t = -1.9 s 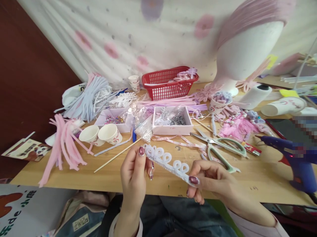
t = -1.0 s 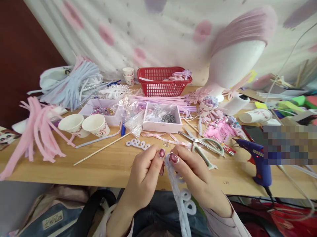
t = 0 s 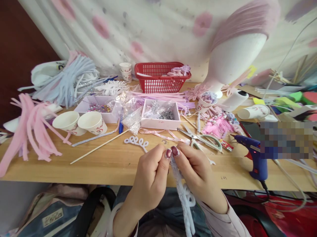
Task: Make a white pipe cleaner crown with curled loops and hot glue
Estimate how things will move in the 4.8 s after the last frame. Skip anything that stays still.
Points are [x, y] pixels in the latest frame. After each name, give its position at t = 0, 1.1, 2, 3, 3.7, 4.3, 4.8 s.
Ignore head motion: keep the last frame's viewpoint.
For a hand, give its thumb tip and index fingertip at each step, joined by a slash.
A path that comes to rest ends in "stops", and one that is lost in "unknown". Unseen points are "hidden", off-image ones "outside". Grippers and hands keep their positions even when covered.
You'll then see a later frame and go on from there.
white looped pipe cleaner strip: [183, 195] [164, 155] [160, 148] [188, 135] [176, 135] [176, 147] [164, 151]
left hand: [167, 151]/[164, 171] [141, 137]/[145, 154] [136, 141]/[133, 155] [117, 146]/[117, 151] [160, 153]/[158, 163] [189, 169]/[191, 171] [178, 164]/[172, 162]
right hand: [173, 149]/[182, 168] [180, 166]/[182, 182] [189, 160]/[183, 173] [201, 152]/[199, 166] [186, 162]/[179, 169] [189, 177]/[178, 187] [183, 176]/[176, 187]

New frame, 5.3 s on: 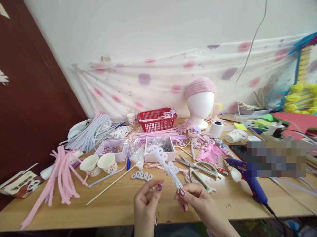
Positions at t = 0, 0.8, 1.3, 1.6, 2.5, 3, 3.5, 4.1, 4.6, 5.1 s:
white looped pipe cleaner strip: [167, 167] [161, 169] [163, 165] [175, 169] [175, 169] [176, 171] [175, 170] [173, 170] [174, 170] [177, 174]
left hand: [160, 184]/[161, 183] [166, 183]/[167, 187] [167, 181]/[167, 183] [171, 189]/[173, 192] [171, 189]/[173, 193] [171, 192]/[173, 194] [170, 190]/[172, 193] [169, 187]/[172, 191] [169, 187]/[171, 190] [167, 192]/[169, 181]
right hand: [178, 190]/[175, 201] [168, 202]/[168, 205] [170, 193]/[170, 198] [178, 177]/[177, 178] [174, 177]/[178, 183] [176, 172]/[178, 179] [175, 171]/[176, 178] [171, 178]/[175, 183] [176, 172]/[175, 174] [179, 168]/[181, 174]

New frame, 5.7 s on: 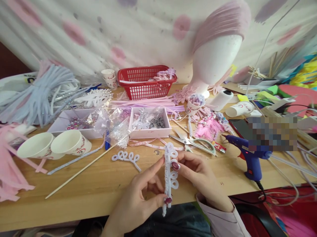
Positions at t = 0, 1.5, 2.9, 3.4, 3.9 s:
white looped pipe cleaner strip: [169, 176] [167, 172] [166, 172] [170, 177] [156, 160]
left hand: [169, 197]/[163, 158] [162, 186]/[159, 156] [164, 186]/[160, 154] [165, 191]/[168, 159] [160, 174]/[149, 147]
right hand: [173, 166]/[174, 168] [169, 160]/[169, 165] [169, 150]/[171, 157] [175, 150]/[174, 153] [206, 154]/[193, 160]

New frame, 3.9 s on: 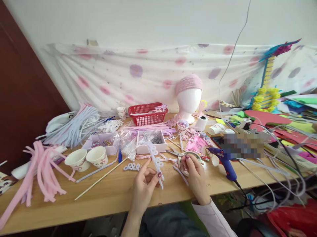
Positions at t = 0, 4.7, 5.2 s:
white looped pipe cleaner strip: [156, 163] [166, 156] [164, 156]
left hand: [159, 170]/[151, 156] [173, 175]/[171, 179] [171, 175]/[169, 179]

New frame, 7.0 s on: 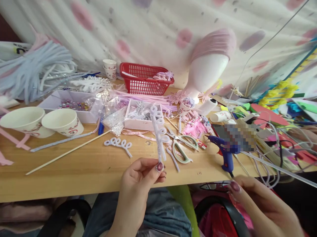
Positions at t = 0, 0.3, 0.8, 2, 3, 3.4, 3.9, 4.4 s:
white looped pipe cleaner strip: [159, 134] [159, 141] [160, 139] [158, 140] [164, 144] [151, 137] [140, 137] [140, 138]
left hand: [169, 164]/[159, 165] [171, 180]/[156, 181] [168, 169]/[143, 176] [163, 169]/[136, 181] [168, 173]/[141, 183] [158, 164]/[131, 176] [151, 162]/[126, 175] [149, 162]/[127, 175]
right hand: [228, 188]/[228, 186] [171, 168]/[157, 169] [165, 168]/[157, 170] [164, 170]/[157, 169] [167, 162]/[168, 165] [170, 155]/[160, 157] [167, 157]/[160, 157] [170, 158]/[171, 172]

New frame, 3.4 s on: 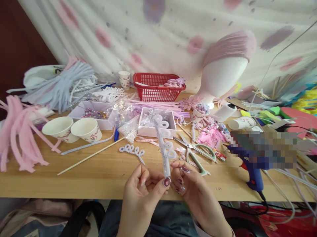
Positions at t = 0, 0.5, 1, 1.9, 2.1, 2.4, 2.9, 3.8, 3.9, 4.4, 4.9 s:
white looped pipe cleaner strip: [164, 146] [154, 146] [153, 146] [160, 157] [162, 156] [162, 159] stops
left hand: [172, 176]/[145, 186] [165, 173]/[140, 184] [162, 172]/[141, 185] [155, 177]/[139, 183] [155, 177]/[146, 183] [171, 190]/[173, 186] [166, 183]/[165, 197] [183, 210]/[174, 217] [182, 207]/[173, 217] [170, 190]/[173, 199] [112, 162]/[105, 158]
right hand: [184, 167]/[174, 167] [181, 168]/[174, 168] [184, 169]/[186, 184] [191, 169]/[191, 193] [191, 170]/[189, 194] [180, 182]/[181, 205] [166, 186]/[169, 212] [177, 204]/[177, 210] [176, 203]/[179, 209] [177, 174]/[184, 195] [178, 174]/[183, 187]

